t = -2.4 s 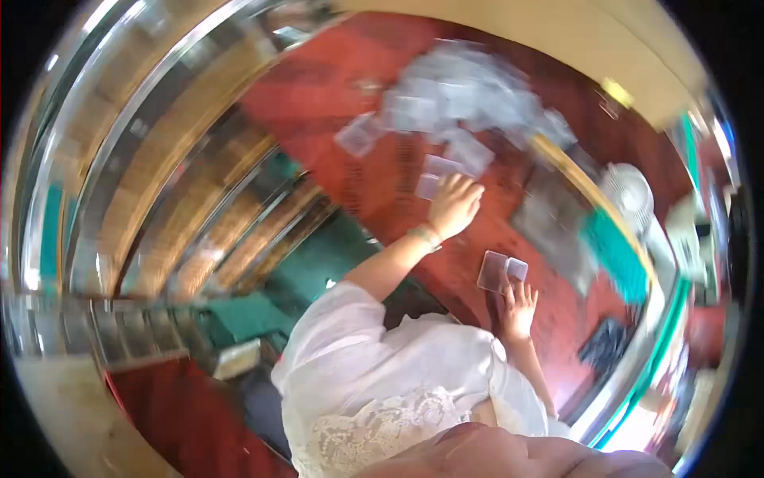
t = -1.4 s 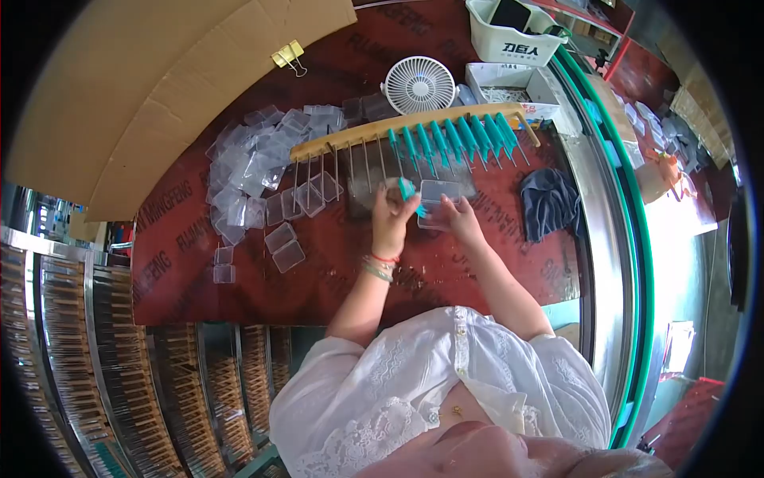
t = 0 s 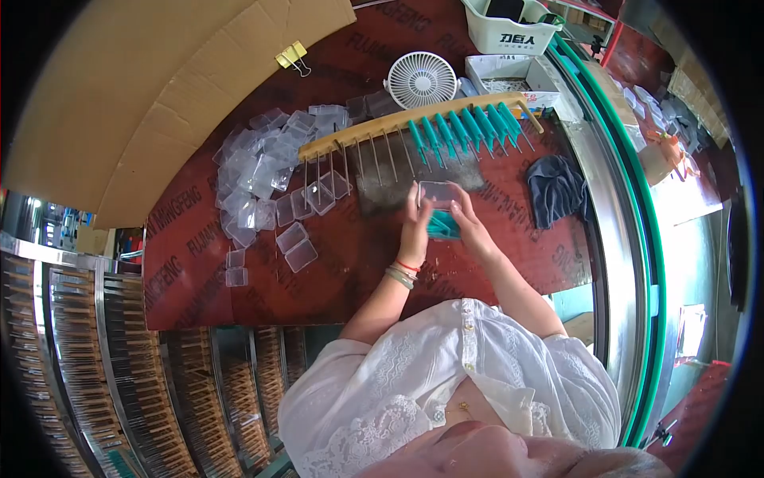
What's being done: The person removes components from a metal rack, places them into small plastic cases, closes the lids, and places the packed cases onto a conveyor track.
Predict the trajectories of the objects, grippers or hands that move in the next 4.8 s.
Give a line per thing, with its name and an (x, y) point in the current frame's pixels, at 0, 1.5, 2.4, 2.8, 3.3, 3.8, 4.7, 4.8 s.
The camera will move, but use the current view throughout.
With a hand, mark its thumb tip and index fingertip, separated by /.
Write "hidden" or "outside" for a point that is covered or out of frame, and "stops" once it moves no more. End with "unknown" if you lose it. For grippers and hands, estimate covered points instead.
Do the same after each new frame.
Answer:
clear hinged plastic case: (439, 210) (654, 262) hidden hidden hidden hidden hidden hidden
clear hinged plastic case: (327, 190) (327, 190) (456, 201) (452, 205) (452, 209) (427, 200) (442, 210) (442, 210)
bunch of teal floss picks: (417, 137) (420, 142) (460, 206) (452, 209) (457, 218) (431, 211) (441, 221) (442, 220)
left hand: (435, 206)/(422, 182) (429, 159)/(410, 142) (459, 209)/(450, 186) (451, 202)/(447, 192) (438, 197)/(449, 199) (409, 196)/(422, 194) (413, 199)/(436, 208) (417, 199)/(439, 208)
right hand: (452, 205)/(447, 197) (575, 233)/(592, 231) (473, 192)/(463, 198) (464, 201)/(461, 201) (467, 202)/(470, 203) (489, 245)/(490, 236) (461, 205)/(465, 200) (467, 201)/(473, 197)

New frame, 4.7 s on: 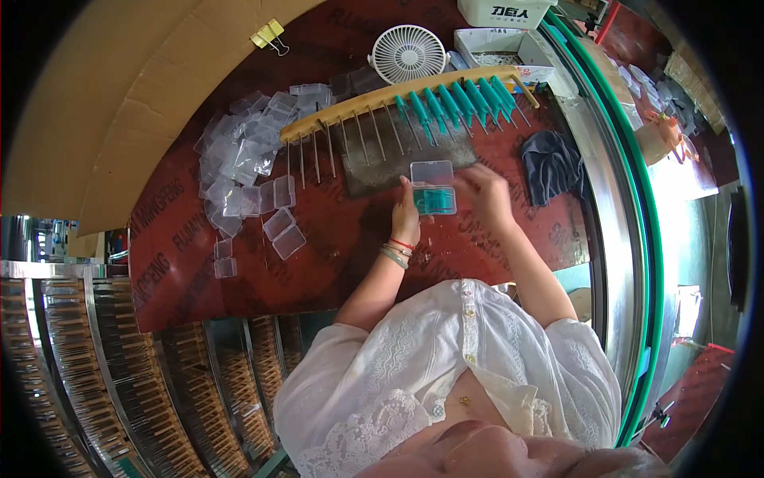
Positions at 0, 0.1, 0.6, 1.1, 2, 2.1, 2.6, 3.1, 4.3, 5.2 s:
clear hinged plastic case: (433, 188) (434, 187) (463, 183) (466, 189) (440, 201) (437, 207) (667, 252) (655, 225) hidden hidden
clear hinged plastic case: (284, 233) (284, 233) (284, 233) (284, 233) (284, 233) (284, 233) (358, 230) (491, 215) (484, 176) (470, 190)
bunch of teal floss picks: (433, 201) (435, 200) (459, 198) (466, 202) (444, 200) (440, 206) (663, 252) hidden hidden hidden
bunch of teal floss picks: (400, 104) (400, 104) (400, 106) (462, 201) (444, 200) (439, 206) (663, 252) hidden hidden hidden
bunch of teal floss picks: hidden hidden hidden (419, 110) (419, 110) (419, 110) (419, 110) (423, 112) (476, 189) (464, 191)
bunch of teal floss picks: hidden hidden hidden hidden hidden hidden hidden hidden (414, 100) (464, 191)
left hand: (403, 178)/(427, 187) (408, 178)/(430, 187) (400, 113)/(392, 102) (464, 212)/(468, 193) (413, 191)/(431, 182) (411, 205)/(428, 197) (380, 242)/(369, 239) (437, 129)/(419, 111) (419, 108)/(413, 98) (441, 166)/(452, 161)
right hand: (455, 183)/(459, 179) (460, 179)/(466, 174) (469, 178)/(463, 182) (478, 174)/(463, 183) (455, 200)/(456, 193) (449, 204)/(448, 194) (658, 253)/(671, 252) (498, 227)/(517, 185) (489, 172)/(482, 172) (457, 208)/(467, 180)

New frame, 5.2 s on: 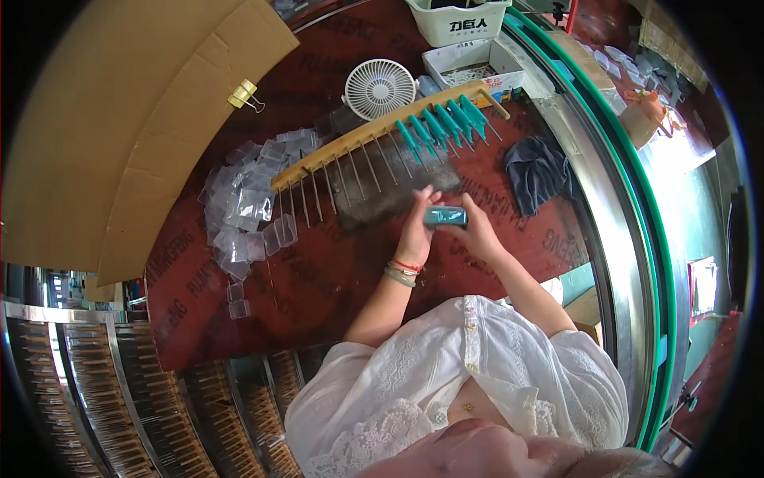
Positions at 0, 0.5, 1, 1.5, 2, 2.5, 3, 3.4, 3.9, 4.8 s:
clear hinged plastic case: (445, 216) (437, 226) (646, 216) (653, 229) (653, 229) (653, 229) hidden hidden hidden hidden
clear hinged plastic case: (279, 234) (279, 234) (382, 226) (469, 207) (458, 192) (458, 197) (458, 195) (473, 196) (458, 207) (628, 202)
bunch of teal floss picks: (445, 216) (445, 222) (646, 216) hidden hidden hidden hidden hidden hidden hidden
bunch of teal floss picks: (445, 216) (445, 222) (646, 216) hidden hidden hidden hidden hidden hidden hidden
bunch of teal floss picks: (407, 136) (407, 136) (407, 136) (409, 139) (440, 188) (452, 206) (456, 207) (471, 209) (457, 219) (628, 202)
bunch of teal floss picks: hidden hidden hidden hidden (403, 127) (403, 127) (403, 127) (406, 133) (458, 216) (628, 202)
left hand: (419, 196)/(432, 188) (429, 221)/(421, 204) (399, 247)/(393, 248) (426, 154)/(407, 140) (445, 185)/(431, 171) (457, 197)/(444, 177) (393, 151)/(394, 141) (409, 146)/(407, 139) (471, 218)/(453, 180) (275, 210)/(242, 217)
right hand: (439, 234)/(445, 206) (457, 220)/(462, 208) (641, 213)/(654, 209) (486, 214)/(504, 197) (466, 187)/(464, 191) (466, 196)/(460, 198) (463, 195)/(460, 194) (483, 193)/(476, 195) (473, 193)/(463, 190) (625, 205)/(635, 192)

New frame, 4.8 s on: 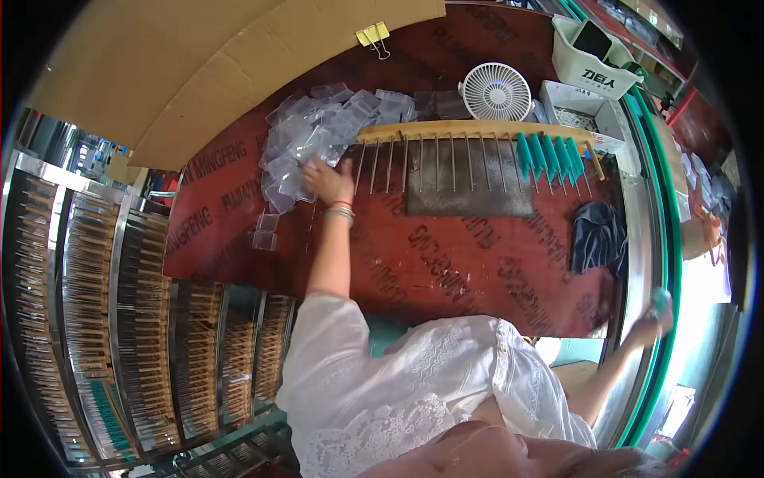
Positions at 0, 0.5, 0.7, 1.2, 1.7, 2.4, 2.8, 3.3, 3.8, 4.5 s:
clear hinged plastic case: hidden hidden (376, 204) (371, 209) (516, 266) (551, 229) (557, 225) (562, 231) (542, 238) (521, 252)
bunch of teal floss picks: (524, 154) (524, 154) (524, 154) (524, 154) (525, 154) (530, 171) (542, 230) (545, 239) (526, 245) (512, 248)
bunch of teal floss picks: hidden hidden hidden hidden hidden (533, 144) (533, 144) (531, 166) (532, 245) (516, 250)
left hand: (348, 160)/(312, 152) (320, 164)/(315, 147) (343, 197)/(341, 179) (385, 235)/(383, 221) (535, 178)/(518, 148) (544, 187)/(535, 171) (547, 235)/(546, 203) (530, 185)/(527, 179) (536, 229)/(523, 194) (521, 246)/(524, 242)
right hand: (656, 304)/(669, 298) (649, 256)/(659, 246) (418, 150)/(408, 124) (353, 124)/(339, 111) (521, 281)/(545, 266) (555, 231)/(554, 230) (564, 224)/(553, 219) (568, 232)/(557, 231) (552, 235)/(549, 222) (518, 254)/(528, 245)

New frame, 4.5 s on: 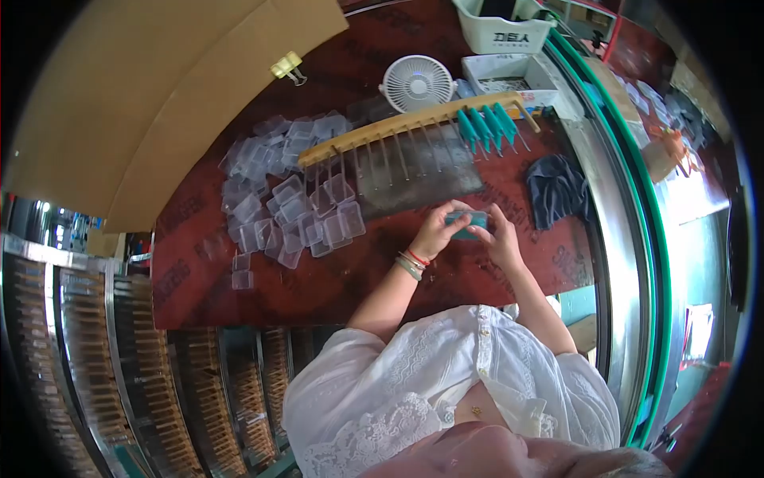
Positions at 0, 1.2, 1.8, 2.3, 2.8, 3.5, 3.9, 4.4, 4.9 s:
clear hinged plastic case: (467, 222) (442, 237) (653, 237) (663, 227) (663, 227) hidden hidden hidden hidden
clear hinged plastic case: (344, 223) (344, 223) (468, 201) (490, 189) (507, 188) (529, 196) (522, 201) (513, 206) (635, 233)
clear hinged plastic case: (314, 232) (314, 232) (314, 232) (314, 232) (314, 232) (314, 232) (314, 232) (314, 232) (336, 231)
bunch of teal floss picks: (467, 223) (450, 233) (651, 238) hidden hidden hidden hidden hidden hidden
bunch of teal floss picks: (467, 223) (449, 234) (651, 238) hidden hidden hidden hidden hidden hidden
bunch of teal floss picks: (468, 128) (468, 128) (468, 128) (474, 141) (488, 186) (512, 210) (505, 215) (498, 207) (633, 232)
bunch of teal floss picks: hidden hidden hidden (470, 116) (470, 116) (492, 160) (516, 210) (509, 206) (634, 232)
left hand: (470, 218)/(473, 214) (435, 221)/(426, 203) (482, 230)/(470, 212) (491, 145)/(474, 128) (500, 183)/(488, 164) (490, 172)/(482, 164) (521, 212)/(508, 176) (509, 209)/(507, 197) (367, 217)/(337, 211)
right hand: (471, 227)/(480, 216) (463, 235)/(465, 222) (635, 227)/(660, 231) (498, 196)/(513, 182) (512, 186)/(505, 195) (534, 192)/(524, 198) (529, 195)/(524, 189) (511, 210)/(515, 198) (624, 228)/(636, 221)

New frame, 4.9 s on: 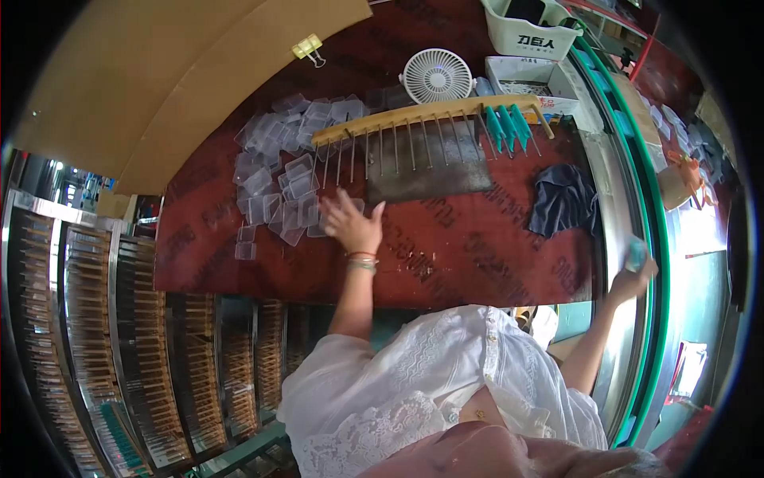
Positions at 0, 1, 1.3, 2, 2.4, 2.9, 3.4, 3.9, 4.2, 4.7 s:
clear hinged plastic case: (636, 255) (663, 349) hidden hidden hidden hidden hidden hidden hidden hidden
clear hinged plastic case: (343, 213) (496, 219) (526, 201) (531, 209) (525, 210) (502, 218) (399, 252) (378, 270) (384, 263) (431, 207)
bunch of teal floss picks: (494, 125) (502, 136) (516, 180) (534, 217) (534, 222) (508, 221) (389, 284) (364, 306) (372, 295) (423, 227)
bunch of teal floss picks: hidden (500, 113) (500, 113) (498, 112) (542, 204) (513, 220) (380, 311) (353, 335) (362, 320) (414, 247)
left hand: (373, 202)/(343, 193) (519, 146)/(509, 131) (528, 181)/(520, 162) (496, 122)/(490, 108) (537, 213)/(535, 199) (493, 185)/(502, 181) (382, 294)/(374, 282) (335, 313)/(352, 299) (344, 300)/(352, 285) (365, 289)/(370, 287)
right hand: (627, 248)/(641, 244) (494, 240)/(514, 214) (550, 197)/(539, 198) (556, 207)/(544, 204) (556, 202)/(540, 205) (505, 232)/(514, 203) (391, 273)/(390, 267) (368, 306)/(362, 294) (371, 304)/(364, 290) (417, 248)/(423, 217)

